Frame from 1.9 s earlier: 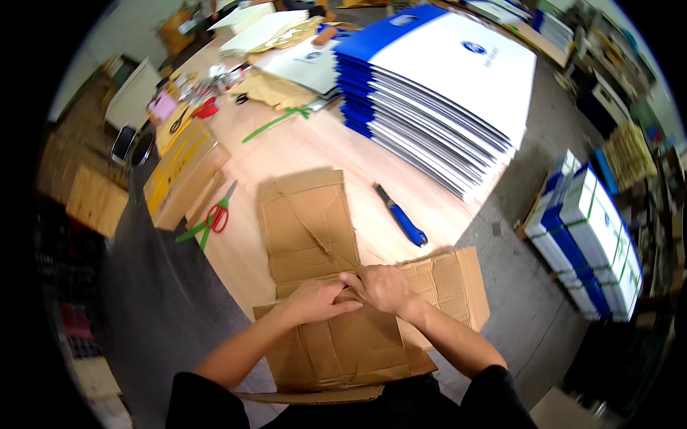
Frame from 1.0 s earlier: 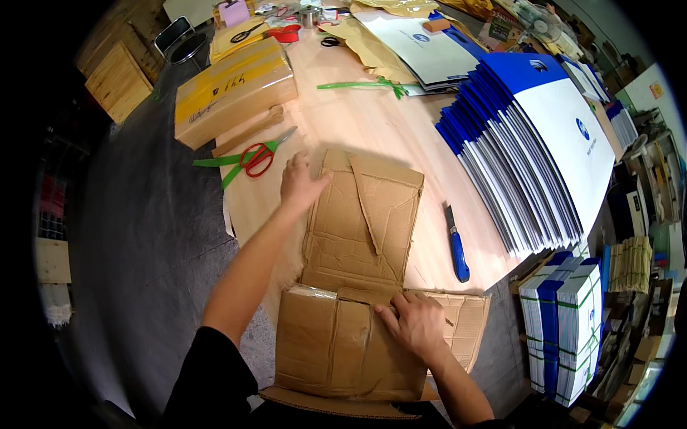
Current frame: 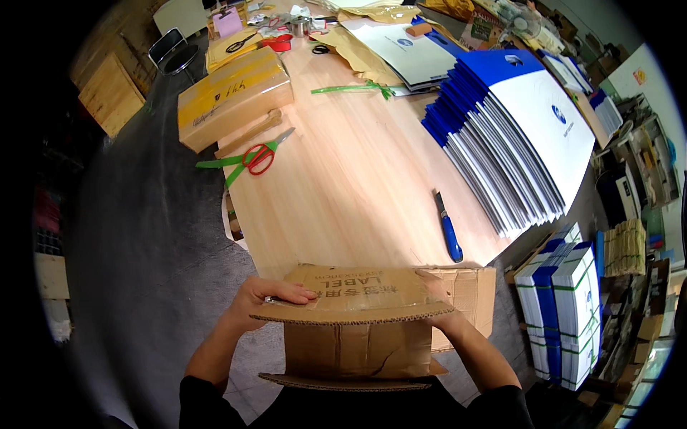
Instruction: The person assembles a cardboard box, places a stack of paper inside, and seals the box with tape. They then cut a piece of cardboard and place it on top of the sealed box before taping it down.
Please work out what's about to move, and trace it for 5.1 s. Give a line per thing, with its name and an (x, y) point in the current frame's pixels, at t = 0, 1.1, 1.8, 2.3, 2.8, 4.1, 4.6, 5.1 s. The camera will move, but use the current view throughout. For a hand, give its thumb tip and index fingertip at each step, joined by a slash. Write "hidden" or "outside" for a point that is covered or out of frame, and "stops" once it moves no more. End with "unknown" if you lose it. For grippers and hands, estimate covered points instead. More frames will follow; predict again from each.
brown cardboard box printed LABEL: (357, 320) (344, 319) (345, 310) (340, 314) (355, 322) (343, 314) (336, 319) (355, 308)
left hand: (297, 316)/(304, 301) (362, 294)/(360, 285) (349, 287)/(357, 271) (353, 294)/(361, 270) (354, 312)/(352, 264) (355, 366)/(367, 336) (354, 363)/(366, 344) (336, 359)/(346, 345)
right hand: (400, 299)/(398, 283) (388, 315)/(391, 283) (428, 311)/(435, 293) (344, 339)/(337, 319) (391, 304)/(405, 284) (365, 252)/(386, 256) (327, 272)/(329, 253) (329, 309)/(335, 281)

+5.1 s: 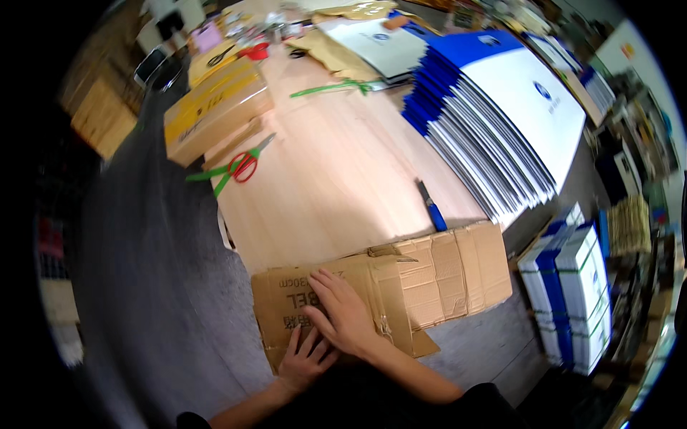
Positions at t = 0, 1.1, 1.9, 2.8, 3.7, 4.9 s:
brown cardboard box printed LABEL: (343, 306) (354, 303) (341, 316) (337, 319) (380, 295) (385, 314)
left hand: (331, 358)/(340, 344) (331, 352)/(337, 323) (333, 285)/(345, 268) (378, 281)/(375, 272) (380, 298)/(387, 265) (363, 294)/(366, 270)
right hand: (315, 307)/(319, 279) (343, 337)/(371, 321) (367, 349)/(378, 335) (358, 354)/(374, 339) (375, 354)/(396, 353) (357, 353)/(401, 363)

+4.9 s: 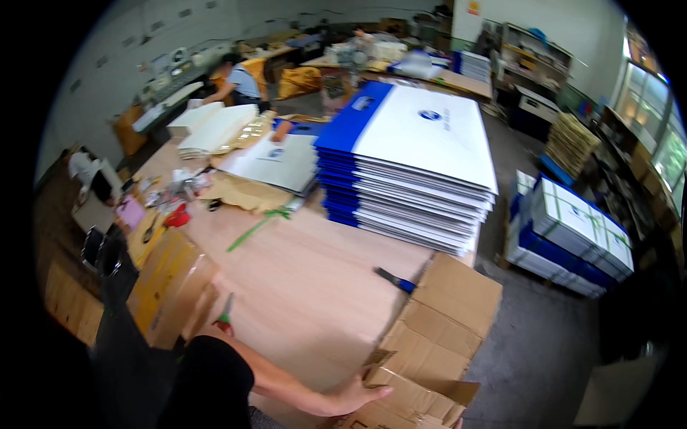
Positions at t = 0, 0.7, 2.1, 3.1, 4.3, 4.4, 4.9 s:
brown cardboard box printed LABEL: (419, 391) (401, 380) (378, 413) (369, 416) (346, 404) (337, 400) (335, 384)
left hand: (388, 389)/(378, 367) (419, 371)/(403, 340) outside/(420, 423) outside/(413, 426) outside outside outside/(360, 421)
right hand: outside/(462, 415) (439, 417)/(450, 407) (356, 342)/(364, 334) (340, 365)/(361, 362) (377, 340)/(392, 356) (372, 339)/(386, 357) (373, 329)/(385, 342)

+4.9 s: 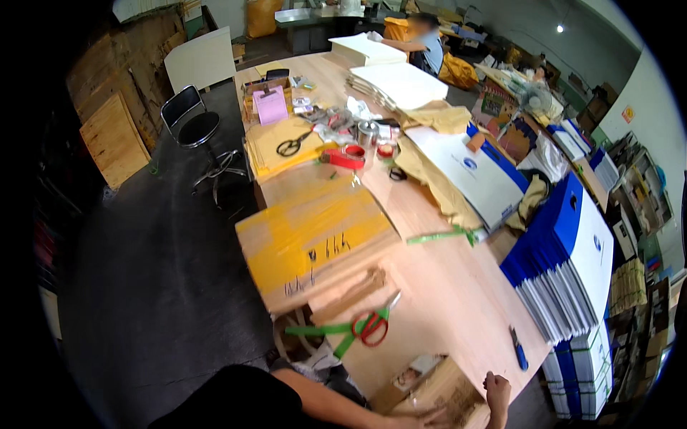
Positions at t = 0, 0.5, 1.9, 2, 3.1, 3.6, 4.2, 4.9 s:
brown cardboard box printed LABEL: (438, 399) (446, 374) (456, 408) (456, 410) (456, 414) (467, 423) (453, 409) (450, 409)
red tape dispenser: (345, 158) (345, 158) outside outside outside outside outside outside
short green strap scrap: hidden (319, 164) outside outside (468, 425) (468, 425) (463, 401) (467, 400)
left hand: outside outside outside/(441, 428) outside/(442, 428) outside/(436, 426) outside/(461, 418) (451, 402)/(450, 380) (250, 365)/(249, 358)
right hand: (492, 372)/(487, 381) (400, 197)/(404, 193) outside outside outside outside outside outside

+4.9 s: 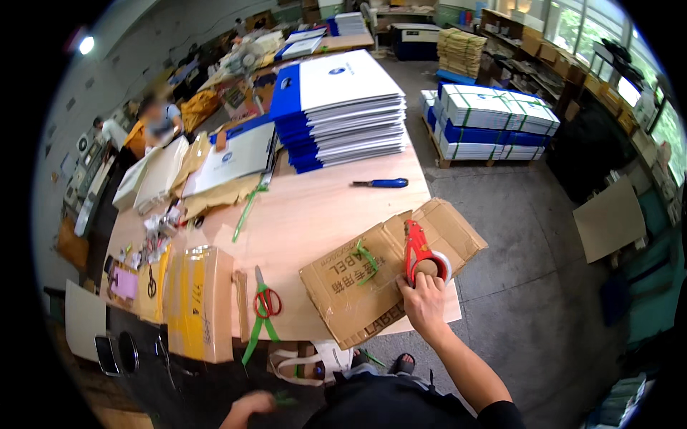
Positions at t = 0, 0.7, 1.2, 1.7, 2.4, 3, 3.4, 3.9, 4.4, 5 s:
brown cardboard box printed LABEL: (365, 279) (365, 279) (369, 277) (377, 280) (368, 277) (371, 280) (371, 278) (376, 271) (377, 269) (378, 275)
red tape dispenser: (423, 257) (423, 255) (422, 256) (431, 248) (414, 289) (353, 284) (381, 333) (387, 352) (421, 380) (381, 370)
short green strap scrap: (366, 258) (297, 257) hidden hidden hidden hidden hidden hidden hidden hidden
left hand: (276, 411)/(275, 409) (287, 266)/(282, 269) (371, 281)/(368, 262) (321, 288)/(304, 262) (347, 312)/(322, 299) (354, 317)/(327, 303) (337, 313)/(337, 300) (367, 317)/(347, 287) (370, 332)/(388, 303) (340, 326)/(352, 341)
right hand: (408, 290)/(402, 280) (408, 289)/(405, 278) (405, 290)/(402, 282) (420, 281)/(415, 259) (440, 279)/(432, 261) (358, 273)/(359, 252) (394, 341)/(390, 321) (392, 358)/(392, 343) (424, 379)/(424, 369) (388, 388)/(392, 362)

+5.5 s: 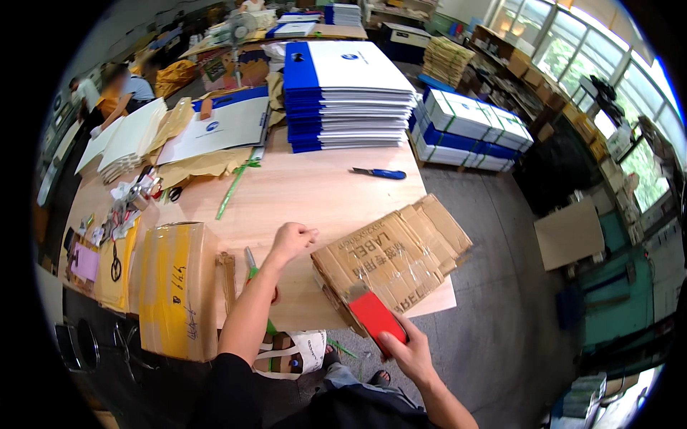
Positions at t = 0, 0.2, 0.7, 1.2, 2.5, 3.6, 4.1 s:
brown cardboard box printed LABEL: (381, 263) (381, 263) (381, 263) (375, 267) (409, 274) (366, 259) (362, 260)
red tape dispenser: (376, 319) (369, 313) (372, 315) (407, 370) (430, 410) (446, 395) (459, 395)
left hand: (317, 231)/(312, 240) (317, 243)/(312, 254) (309, 224)/(313, 234) (324, 227)/(309, 242) (382, 299)/(383, 287) (333, 325)/(339, 324) (328, 319)/(325, 310)
right hand: (381, 335)/(385, 315) (373, 325)/(378, 311) (377, 323)/(380, 310) (411, 382)/(412, 362) (433, 404)/(429, 408) (448, 392)/(449, 393) (460, 388)/(461, 394)

